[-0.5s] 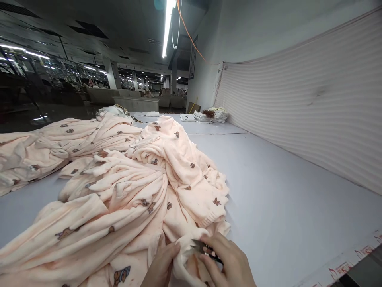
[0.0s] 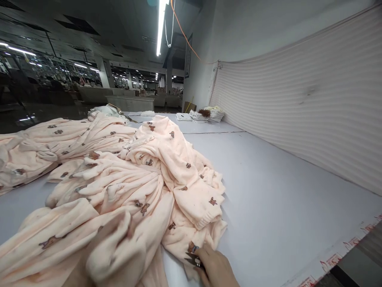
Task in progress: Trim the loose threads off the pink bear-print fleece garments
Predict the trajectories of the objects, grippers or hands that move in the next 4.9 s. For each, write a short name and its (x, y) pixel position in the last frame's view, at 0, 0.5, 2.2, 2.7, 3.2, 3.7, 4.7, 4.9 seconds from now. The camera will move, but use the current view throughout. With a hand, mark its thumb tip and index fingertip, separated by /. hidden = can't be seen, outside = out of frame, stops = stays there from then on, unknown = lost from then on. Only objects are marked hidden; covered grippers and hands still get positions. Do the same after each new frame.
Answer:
black thread snips: (195, 260) (199, 244) (184, 242) (210, 262) (201, 235) (193, 246) (185, 236) (188, 233)
pink bear-print fleece garment: (182, 243) (175, 245) (167, 250) (153, 240) (180, 246) (174, 244) (172, 246) (171, 246)
right hand: (204, 269)/(195, 258) (189, 244)/(185, 243) (184, 242)/(180, 233) (205, 267)/(197, 255) (194, 235)/(193, 247) (191, 249)/(187, 238) (185, 238)/(182, 231) (185, 236)/(181, 231)

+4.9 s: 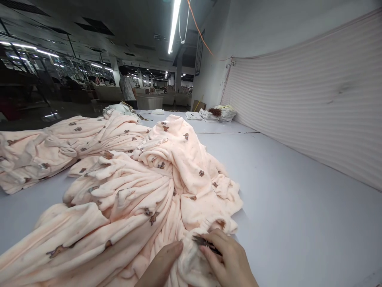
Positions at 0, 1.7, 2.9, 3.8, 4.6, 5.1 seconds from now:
black thread snips: (206, 245) (245, 230) (244, 265) (240, 260) (243, 262) (226, 271)
pink bear-print fleece garment: (190, 169) (189, 188) (189, 195) (179, 196) (178, 197) (177, 203)
right hand: (203, 249)/(198, 242) (237, 231)/(231, 233) (246, 268)/(237, 258) (240, 260)/(231, 254) (240, 264)/(231, 254) (237, 280)/(226, 265)

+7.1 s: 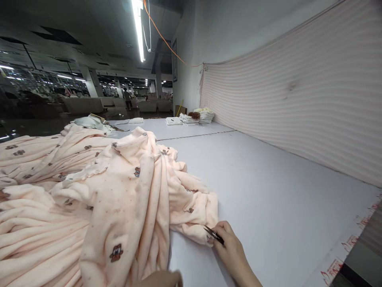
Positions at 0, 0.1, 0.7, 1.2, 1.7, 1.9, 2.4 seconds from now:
black thread snips: (214, 235) (216, 239) (209, 245) (209, 244) (213, 226) (213, 232) (204, 229)
pink bear-print fleece garment: (191, 215) (193, 218) (194, 229) (194, 230) (189, 226) (189, 224) (185, 225)
right hand: (215, 236)/(209, 238) (210, 237)/(206, 241) (205, 244)/(203, 241) (207, 242)/(202, 238) (208, 224)/(207, 231) (205, 232)/(204, 235) (208, 234)/(198, 226)

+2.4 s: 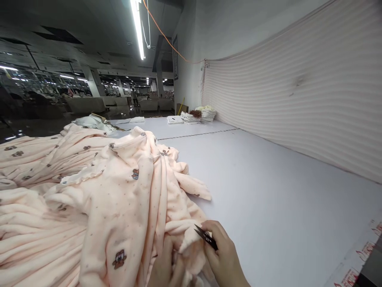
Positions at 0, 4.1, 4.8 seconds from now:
black thread snips: (206, 237) (221, 213) (231, 277)
pink bear-print fleece garment: hidden (194, 222) (194, 237)
left hand: (184, 255)/(185, 261) (204, 255)/(201, 239) (183, 264)/(183, 254)
right hand: (210, 243)/(199, 233) (214, 210)/(206, 222) (221, 268)/(218, 255)

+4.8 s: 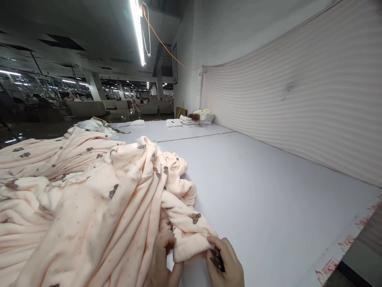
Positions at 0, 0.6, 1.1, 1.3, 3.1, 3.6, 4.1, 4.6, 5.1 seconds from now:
black thread snips: (217, 259) (218, 239) (191, 234) (186, 242) (212, 204) (231, 223) (218, 247) (215, 254) (213, 245)
pink bear-print fleece garment: (186, 227) (182, 233) (168, 229) (167, 229) hidden (142, 250) stops
pink bear-print fleece garment: hidden hidden hidden hidden (180, 212) (194, 221) (195, 224) (192, 231) (192, 234)
left hand: (175, 250)/(175, 241) (177, 262)/(178, 247) (167, 232)/(177, 231) (163, 230)/(180, 229) unknown
right hand: (209, 253)/(206, 241) (211, 236)/(211, 236) (189, 238)/(184, 233) (188, 244)/(183, 236) (203, 206)/(200, 202) (220, 229)/(220, 229) (210, 244)/(206, 232) (212, 251)/(209, 240) (208, 245)/(206, 238)

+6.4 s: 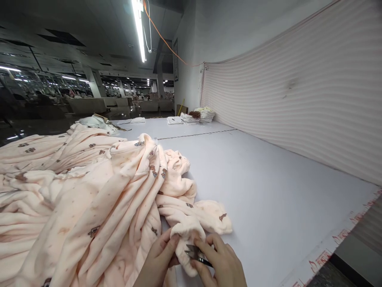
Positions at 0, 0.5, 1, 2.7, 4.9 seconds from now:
black thread snips: (198, 255) (204, 253) (218, 250) (230, 223) (215, 198)
pink bear-print fleece garment: (191, 223) (191, 224) (195, 222) (192, 219) (186, 200)
left hand: (179, 233)/(188, 230) (185, 233)/(191, 230) (192, 232)/(199, 232) (213, 261)/(209, 241) (191, 249)/(191, 218)
right hand: (199, 259)/(193, 244) (196, 256)/(190, 246) (202, 249)/(202, 235) (224, 220)/(219, 219) (207, 199)/(212, 209)

